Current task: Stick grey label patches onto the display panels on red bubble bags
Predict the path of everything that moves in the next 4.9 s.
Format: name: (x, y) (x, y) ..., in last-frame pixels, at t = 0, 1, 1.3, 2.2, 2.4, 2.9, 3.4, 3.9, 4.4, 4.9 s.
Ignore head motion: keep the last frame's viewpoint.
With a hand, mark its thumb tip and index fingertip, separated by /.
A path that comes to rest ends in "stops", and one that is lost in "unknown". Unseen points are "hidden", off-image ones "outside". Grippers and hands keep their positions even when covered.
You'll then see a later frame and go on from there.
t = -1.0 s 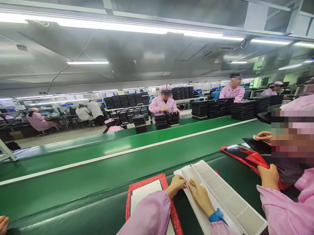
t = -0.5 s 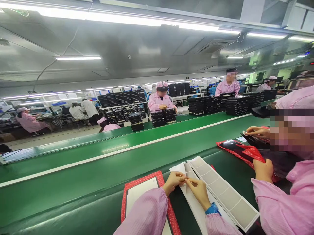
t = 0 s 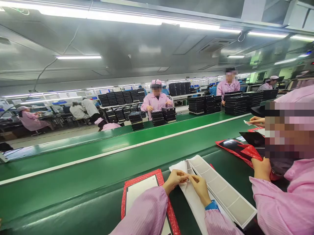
grey label patch: (190, 171) (189, 171) (190, 171) (197, 170) (199, 172) (168, 204) (157, 230) outside stops
left hand: (189, 175)/(188, 177) (189, 174)/(189, 178) (190, 175)/(190, 177) (184, 176)/(181, 175) (185, 177)/(185, 176) (169, 226)/(169, 213) outside outside outside outside
right hand: (188, 175)/(186, 175) (189, 175)/(186, 175) (189, 175)/(187, 174) (202, 167)/(200, 168) (202, 173)/(201, 173) (168, 231)/(165, 219) (170, 222)/(175, 206) outside/(179, 228) outside/(178, 233) outside

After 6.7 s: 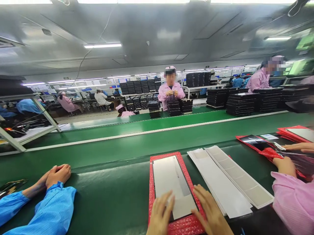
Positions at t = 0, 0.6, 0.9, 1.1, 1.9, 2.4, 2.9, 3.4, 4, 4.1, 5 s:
display panel on red bubble bag: (172, 186) (172, 186) (172, 186) hidden hidden (60, 186) stops
right hand: (195, 209)/(193, 192) (185, 217)/(183, 197) unknown

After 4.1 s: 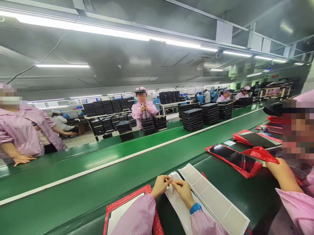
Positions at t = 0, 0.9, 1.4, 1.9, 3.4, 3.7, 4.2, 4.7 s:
grey label patch: (176, 179) (172, 194) outside outside outside outside outside outside
left hand: (172, 180)/(173, 184) (167, 201)/(165, 202) outside outside outside outside outside outside
right hand: (172, 182)/(170, 182) (173, 213)/(170, 207) outside/(151, 228) outside outside outside outside outside

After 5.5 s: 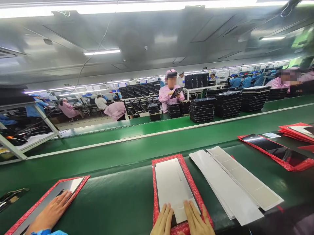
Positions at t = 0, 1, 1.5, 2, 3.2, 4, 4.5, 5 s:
grey label patch: hidden hidden hidden hidden (238, 197) (241, 200) (237, 199) (252, 199)
display panel on red bubble bag: (174, 189) (174, 191) (130, 195) (129, 183) stops
left hand: (91, 206)/(101, 195) (156, 188)/(156, 191) (117, 195)/(114, 199) (157, 189)/(154, 181) (234, 198)/(226, 190) (236, 195)/(229, 194) (233, 194)/(226, 193) (224, 188)/(218, 189)
right hand: (183, 226)/(179, 207) (196, 211)/(196, 195) (212, 195)/(210, 182) (243, 186)/(241, 190) (235, 202)/(232, 190) (235, 200)/(228, 196) (233, 198)/(227, 195) (258, 193)/(255, 192)

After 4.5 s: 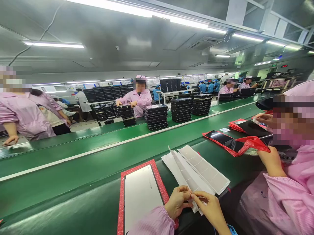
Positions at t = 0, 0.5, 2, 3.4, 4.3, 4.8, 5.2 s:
grey label patch: (197, 195) (210, 190) (150, 220) (151, 224) (151, 224) (151, 223) (156, 221)
left hand: (194, 190)/(190, 191) (188, 187)/(184, 188) (143, 221)/(138, 208) (142, 227)/(138, 206) (141, 228)/(138, 206) (139, 234)/(133, 215) unknown
right hand: (194, 194)/(191, 193) (213, 184)/(212, 183) (162, 213)/(164, 199) (166, 216)/(165, 211) (166, 217)/(165, 217) (166, 218)/(166, 197) outside/(157, 214)

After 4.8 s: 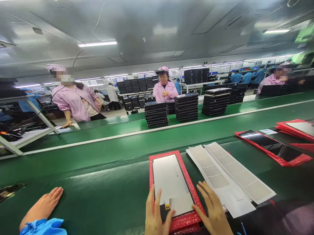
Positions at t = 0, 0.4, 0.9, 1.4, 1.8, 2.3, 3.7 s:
right hand: (195, 205)/(196, 187) (188, 218)/(186, 199) (197, 211)/(197, 194) (197, 209)/(195, 195) (183, 196)/(176, 188) (180, 196)/(173, 186) (172, 194)/(163, 192)

